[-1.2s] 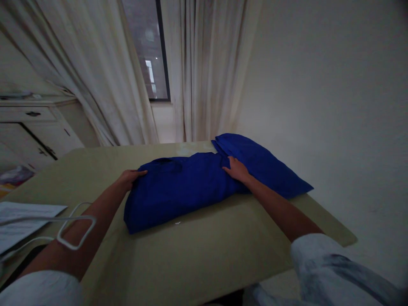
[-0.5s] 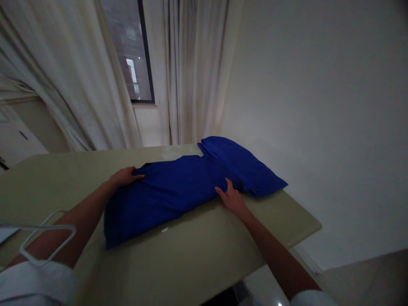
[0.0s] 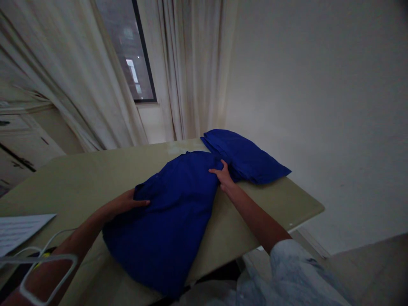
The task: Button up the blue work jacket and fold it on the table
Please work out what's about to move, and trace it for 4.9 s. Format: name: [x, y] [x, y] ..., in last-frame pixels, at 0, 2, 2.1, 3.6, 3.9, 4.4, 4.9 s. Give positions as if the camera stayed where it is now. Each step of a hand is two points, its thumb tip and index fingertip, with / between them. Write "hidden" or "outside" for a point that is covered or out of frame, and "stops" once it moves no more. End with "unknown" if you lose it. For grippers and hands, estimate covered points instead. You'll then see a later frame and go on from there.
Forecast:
blue work jacket with reflective stripes: [171, 212] hidden hidden hidden hidden [186, 205] [197, 204]
folded blue work trousers: [245, 158] [222, 164] [209, 168] [102, 156] [95, 160] stops
left hand: [152, 202]/[152, 193] [204, 163]/[202, 163] [189, 162]/[187, 162] [135, 159]/[131, 153] [140, 152]/[140, 155] [177, 193]/[175, 180] [134, 184]/[135, 176]
right hand: [209, 170]/[221, 160] [232, 170]/[239, 173] [219, 176]/[227, 179] [155, 162]/[160, 153] [199, 189]/[196, 180] [222, 177]/[226, 168] [254, 172]/[253, 160]

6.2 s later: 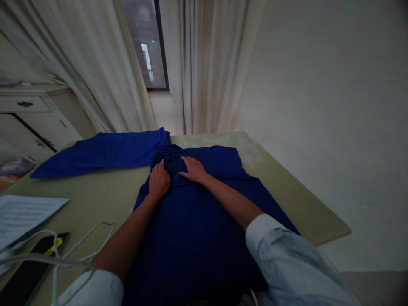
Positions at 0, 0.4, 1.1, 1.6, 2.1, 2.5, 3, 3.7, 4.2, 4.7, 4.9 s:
blue work jacket with reflective stripes: [199, 219] [198, 220] [204, 214] [206, 213] [206, 207] [206, 209] [207, 215] [208, 215] [211, 215] [211, 214] [207, 211]
right hand: [179, 173]/[181, 157] [235, 139]/[236, 134] [241, 163]/[245, 155] [231, 166]/[230, 159] [229, 167]/[227, 159] [228, 165]/[228, 159] [207, 184]/[203, 176] [213, 176]/[207, 168] [204, 167]/[200, 166] [210, 192]/[209, 193] [212, 222]/[214, 223]

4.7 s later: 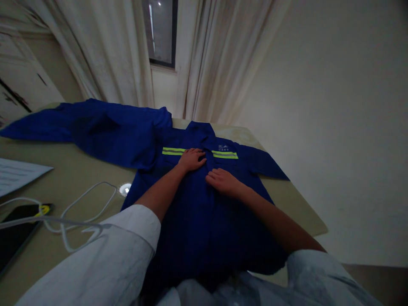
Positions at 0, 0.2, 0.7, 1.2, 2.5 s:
blue work jacket with reflective stripes: [207, 202] [204, 199] [211, 198] [211, 204] [209, 242]
left hand: [205, 159]/[205, 153] [206, 160]/[205, 153] [205, 160]/[205, 153] [204, 159]/[210, 153] outside
right hand: [210, 181]/[208, 182] [211, 211]/[212, 212] [218, 286]/[225, 295] [222, 294]/[224, 301] outside

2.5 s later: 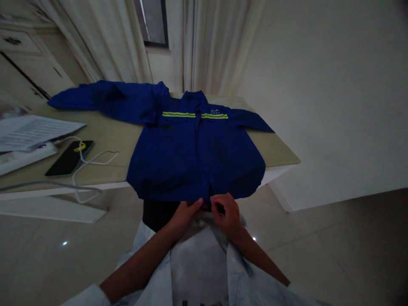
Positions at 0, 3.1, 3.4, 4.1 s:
blue work jacket with reflective stripes: [196, 153] [199, 145] stops
left hand: [205, 199]/[205, 202] [203, 186]/[199, 188] [202, 183]/[200, 186] unknown
right hand: [215, 202]/[212, 200] [211, 186]/[209, 187] [211, 184]/[207, 186] [219, 189]/[216, 186]

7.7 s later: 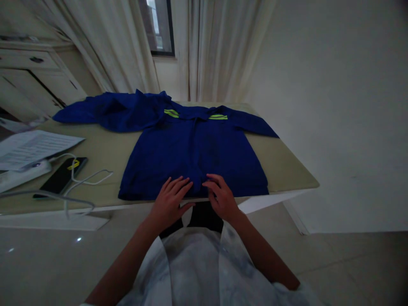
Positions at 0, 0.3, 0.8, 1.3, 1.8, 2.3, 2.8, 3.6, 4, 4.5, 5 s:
left hand: [193, 201]/[194, 183] [191, 191]/[197, 185] [187, 187]/[192, 180] [195, 186]/[201, 184] [196, 186]/[199, 184] [197, 187]/[199, 187] [195, 189]/[199, 186] [191, 191]/[197, 190] [196, 193]/[201, 191] [197, 194]/[204, 190] [195, 199]/[200, 197]
right hand: [210, 191]/[199, 183] [212, 191]/[201, 180] [208, 190]/[204, 182] [210, 188]/[208, 185] [208, 187]/[205, 182] [207, 189]/[202, 185] [205, 190]/[199, 187] [200, 189]/[201, 187] [202, 183]/[201, 184] [202, 182]/[199, 177] [202, 192]/[194, 185]

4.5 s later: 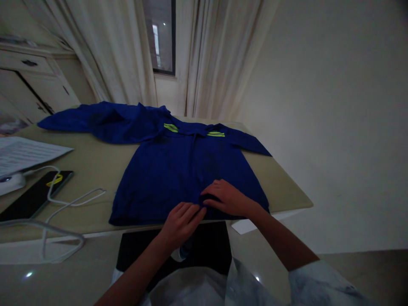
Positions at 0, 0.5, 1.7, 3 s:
blue work jacket with reflective stripes: [191, 170] [193, 171] [193, 173] [194, 179]
left hand: [199, 216]/[206, 211] [196, 222]/[202, 220] [196, 233]/[202, 230] [205, 234]/[209, 231]
right hand: [205, 203]/[201, 196] [204, 214]/[196, 205] [200, 193]/[196, 193] [200, 159]/[198, 161]

